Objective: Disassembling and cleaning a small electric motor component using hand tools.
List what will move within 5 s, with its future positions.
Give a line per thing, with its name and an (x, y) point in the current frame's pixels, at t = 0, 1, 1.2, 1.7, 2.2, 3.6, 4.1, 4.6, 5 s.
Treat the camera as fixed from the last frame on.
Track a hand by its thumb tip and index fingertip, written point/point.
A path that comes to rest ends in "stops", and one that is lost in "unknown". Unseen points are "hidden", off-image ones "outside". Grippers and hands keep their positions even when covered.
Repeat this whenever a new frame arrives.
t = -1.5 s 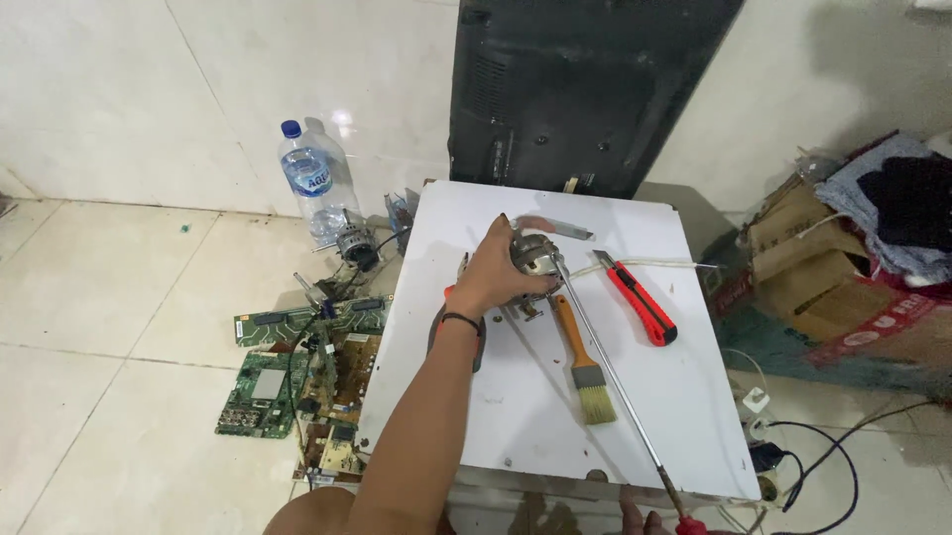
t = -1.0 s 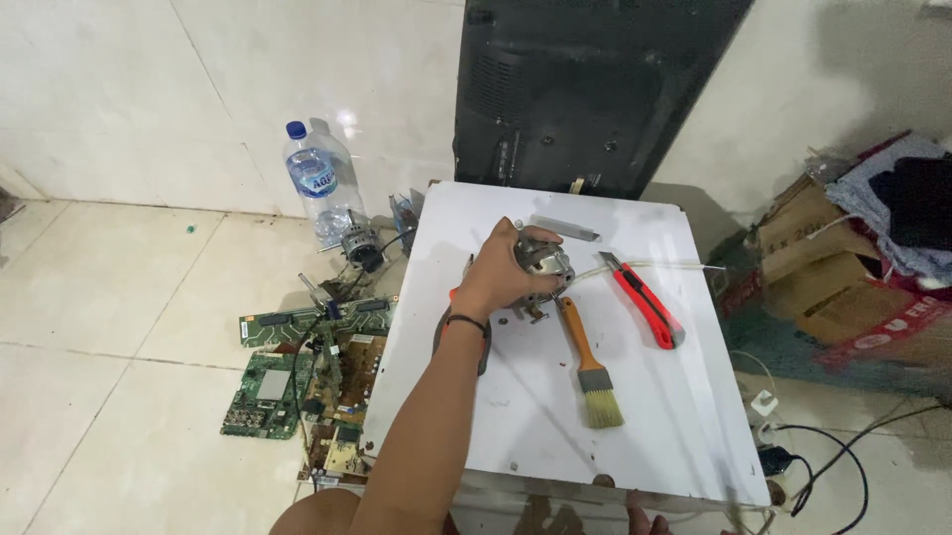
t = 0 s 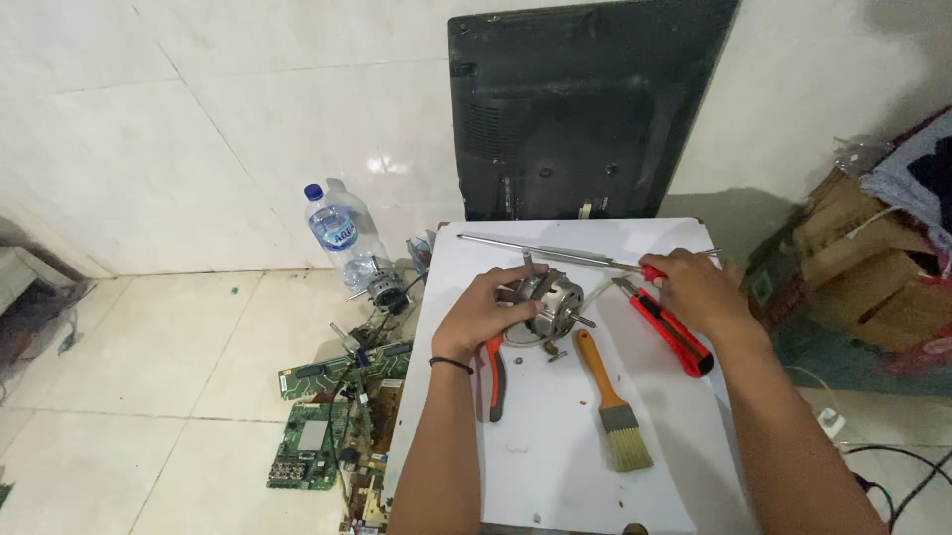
small metal electric motor: (549, 303) (542, 310) (533, 321) (527, 323) (532, 323) stops
left hand: (543, 308)/(544, 267) (527, 282)/(542, 263) (534, 279)/(531, 275) (523, 285)/(521, 285) (529, 291)/(525, 285) (532, 294)/(523, 295) (528, 295)/(525, 293) (529, 283)/(524, 291) (540, 280)/(527, 288)
right hand: (663, 285)/(644, 263) (555, 307)/(566, 284) (551, 319)/(554, 289) (548, 325)/(546, 296) (550, 322)/(551, 295) (554, 308)/(553, 296) (554, 315)/(551, 305) stops

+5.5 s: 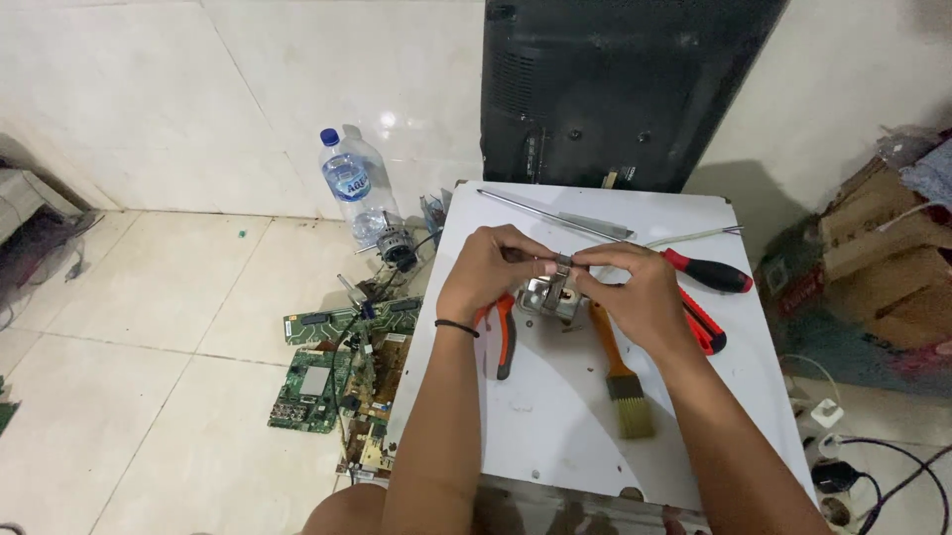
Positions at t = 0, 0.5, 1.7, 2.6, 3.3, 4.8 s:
small metal electric motor: (552, 293) (551, 284) (576, 267) (598, 253) (581, 260) (524, 222)
left hand: (554, 270)/(551, 254) (548, 261)/(539, 254) (518, 228)/(518, 227) (605, 275)/(571, 187) (582, 243)/(578, 217) (500, 202)/(509, 193)
right hand: (575, 275)/(575, 259) (603, 270)/(610, 258) (559, 309)/(582, 233) (581, 294)/(614, 219) (566, 302)/(591, 217) (590, 271)/(595, 246)

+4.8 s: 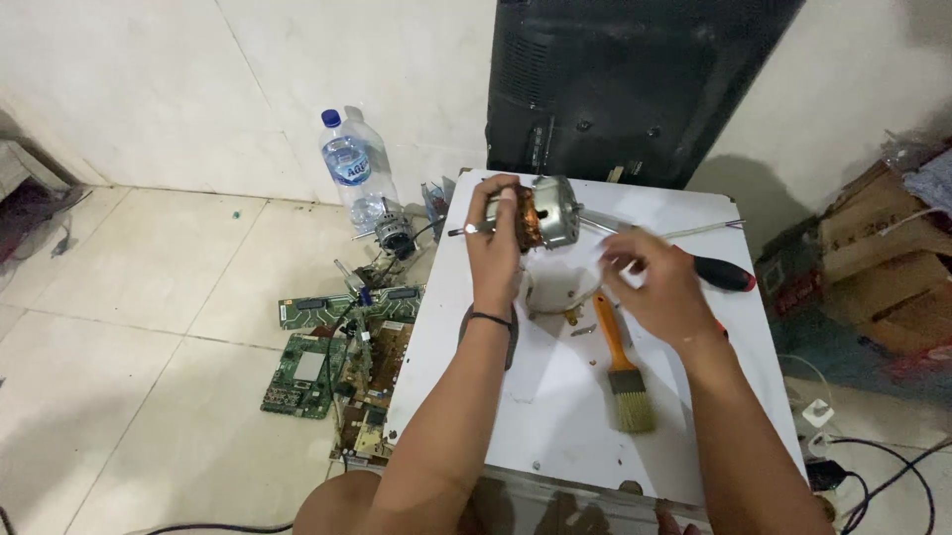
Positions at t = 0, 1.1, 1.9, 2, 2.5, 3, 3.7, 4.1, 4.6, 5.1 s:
small metal electric motor: (535, 214) (506, 201) (572, 230) (574, 230) (580, 231) (552, 215) (547, 212) (548, 212) (566, 221) (574, 221)
left hand: (512, 192)/(521, 183) (499, 190)/(483, 180) (573, 217)/(559, 191) (577, 221)/(564, 192) (583, 225)/(566, 195) (562, 209)/(535, 186) (558, 202)/(530, 185) (543, 195)/(530, 186) (577, 210)/(550, 192) (587, 217)/(560, 197)
right hand: (600, 265)/(606, 241) (599, 254)/(601, 244) (576, 279)/(610, 193) (578, 283)/(608, 198) (581, 284)/(610, 201) (595, 271)/(629, 232) (593, 257)/(598, 231) (582, 250)/(588, 224) (596, 245)/(600, 219) (609, 247)/(617, 230)

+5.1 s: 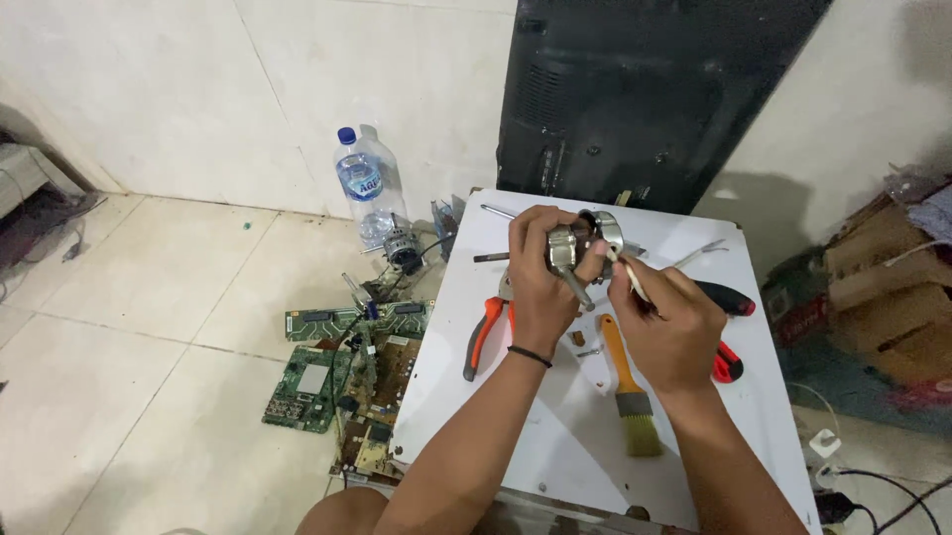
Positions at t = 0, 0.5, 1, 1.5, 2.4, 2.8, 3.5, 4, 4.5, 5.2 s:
small metal electric motor: (583, 244) (593, 253) (595, 259) (608, 270) (591, 260) (599, 255) (586, 249) (598, 254) (592, 248) (589, 246)
left hand: (596, 240)/(569, 220) (600, 254)/(583, 232) (602, 255)/(589, 236) (611, 264)/(598, 240) (587, 239)/(574, 224) (603, 265)/(583, 215) (601, 258)/(575, 221) (602, 267)/(588, 230) (612, 259)/(575, 219) (599, 250)/(576, 213)
right hand: (616, 269)/(625, 253) (618, 267)/(628, 254) (627, 265)/(633, 240) (652, 250)/(635, 241) (597, 296)/(607, 238) (600, 297)/(612, 233) (620, 282)/(621, 246) (636, 258)/(636, 242) (626, 263)/(627, 235) (628, 276)/(623, 247)

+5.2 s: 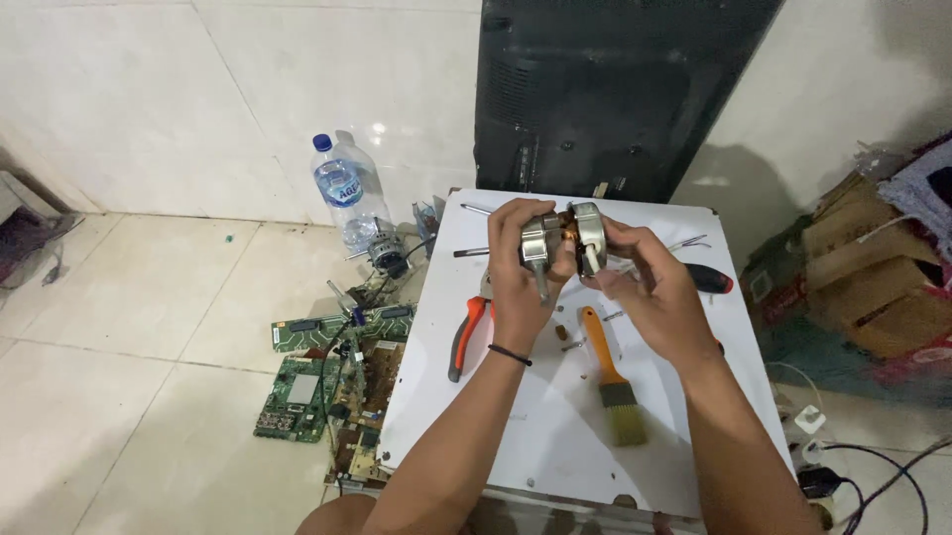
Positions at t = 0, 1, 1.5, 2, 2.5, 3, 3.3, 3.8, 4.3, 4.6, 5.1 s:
small metal electric motor: (565, 239) (572, 252) (567, 254) (561, 252) (562, 250) (571, 255) (581, 242) (592, 246) (588, 250) stops
left hand: (574, 243)/(549, 207) (560, 243)/(561, 218) (551, 245)/(562, 214) (547, 237)/(559, 212) (550, 235)/(557, 211) (552, 237)/(548, 198) (609, 280)/(552, 201) (594, 271)/(567, 213) (599, 268)/(573, 213) (603, 273)/(577, 217) (589, 258)/(574, 215)
right hand: (605, 267)/(599, 238) (590, 284)/(594, 218) (580, 295)/(585, 223) (574, 292)/(585, 220) (569, 299)/(582, 217) (575, 307)/(585, 223) (586, 290)/(606, 217) (631, 268)/(633, 203) (613, 268)/(612, 218) (618, 266)/(606, 228) (605, 277)/(599, 234)

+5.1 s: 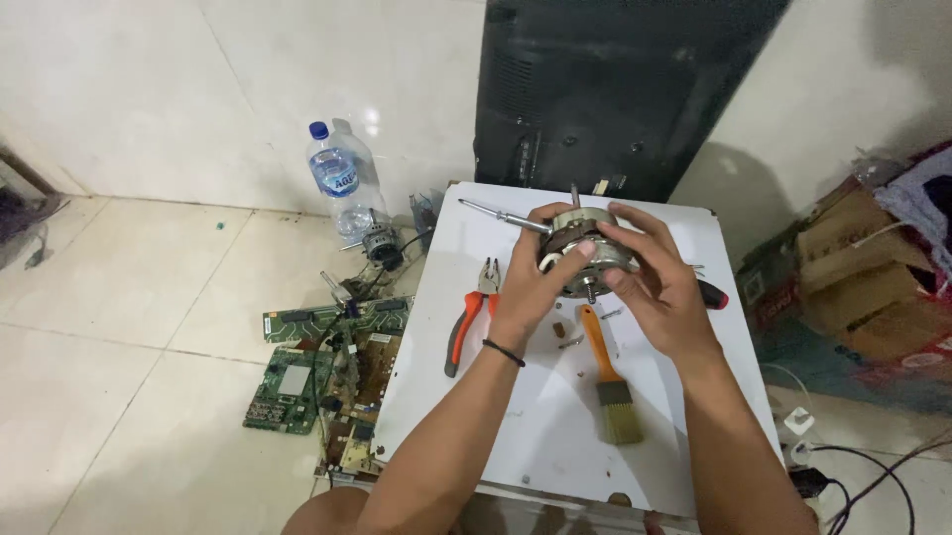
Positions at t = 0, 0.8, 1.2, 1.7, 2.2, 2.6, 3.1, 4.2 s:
small metal electric motor: (585, 251) (590, 243) (615, 248) (622, 254) (611, 266) (468, 242) (343, 285) (554, 259)
left hand: (589, 253)/(575, 210) (591, 244)/(570, 206) (589, 241)/(606, 229) (597, 251)/(610, 213) (596, 256)/(601, 224) (427, 232)/(433, 215) (285, 271)/(316, 255) (504, 227)/(540, 200)
right hand: (606, 272)/(600, 228) (580, 299)/(610, 206) (584, 299)/(626, 209) (592, 286)/(633, 216) (590, 296)/(618, 232) (460, 287)/(471, 203) (346, 341)/(327, 250) (534, 300)/(550, 225)

